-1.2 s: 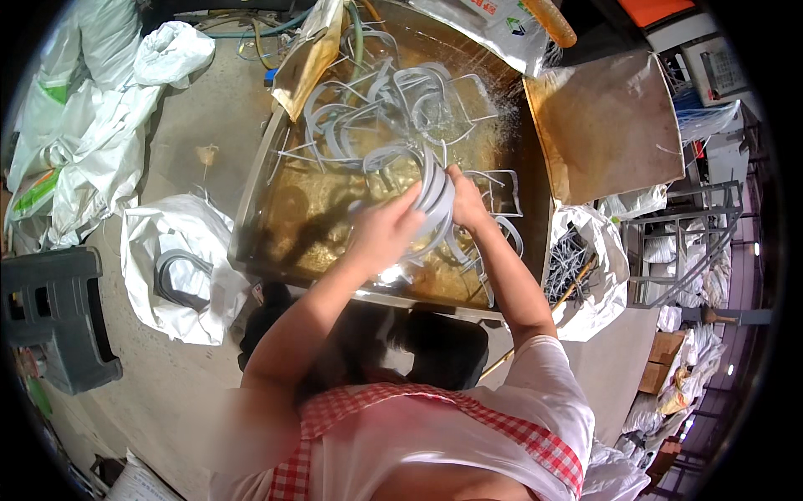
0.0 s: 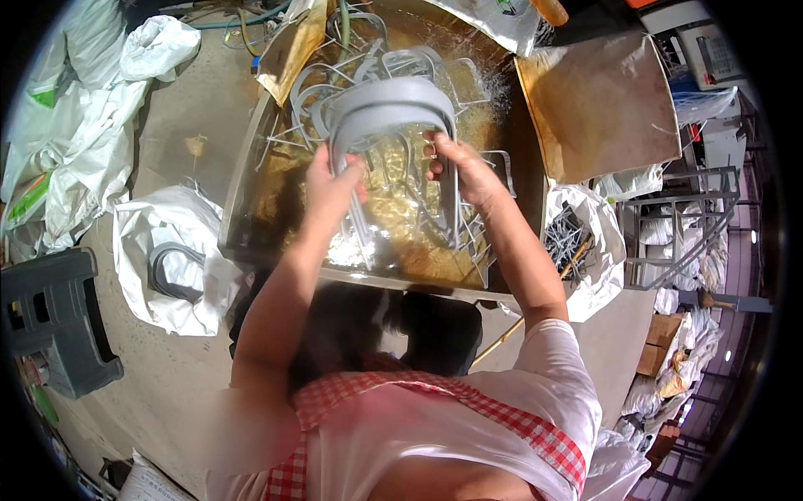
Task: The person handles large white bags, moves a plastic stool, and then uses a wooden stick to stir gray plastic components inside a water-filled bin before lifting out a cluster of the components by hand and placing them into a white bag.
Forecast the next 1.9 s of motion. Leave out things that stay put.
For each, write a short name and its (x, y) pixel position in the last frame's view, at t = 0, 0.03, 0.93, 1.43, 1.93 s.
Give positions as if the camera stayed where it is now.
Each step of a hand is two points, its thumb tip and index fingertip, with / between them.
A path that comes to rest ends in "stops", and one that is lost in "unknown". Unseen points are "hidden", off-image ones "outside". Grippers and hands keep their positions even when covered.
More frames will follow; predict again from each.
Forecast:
bundle of gray U-shaped plastic components: (390, 119) (389, 113) (353, 94) (122, 241) (178, 255)
left hand: (361, 164)/(345, 144) (356, 162)/(343, 144) (303, 145)/(263, 106) (130, 278)/(124, 281) (144, 254)/(143, 229)
right hand: (444, 137)/(426, 143) (453, 133)/(425, 139) (372, 147)/(372, 141) (173, 234)/(182, 193) (211, 283)/(209, 280)

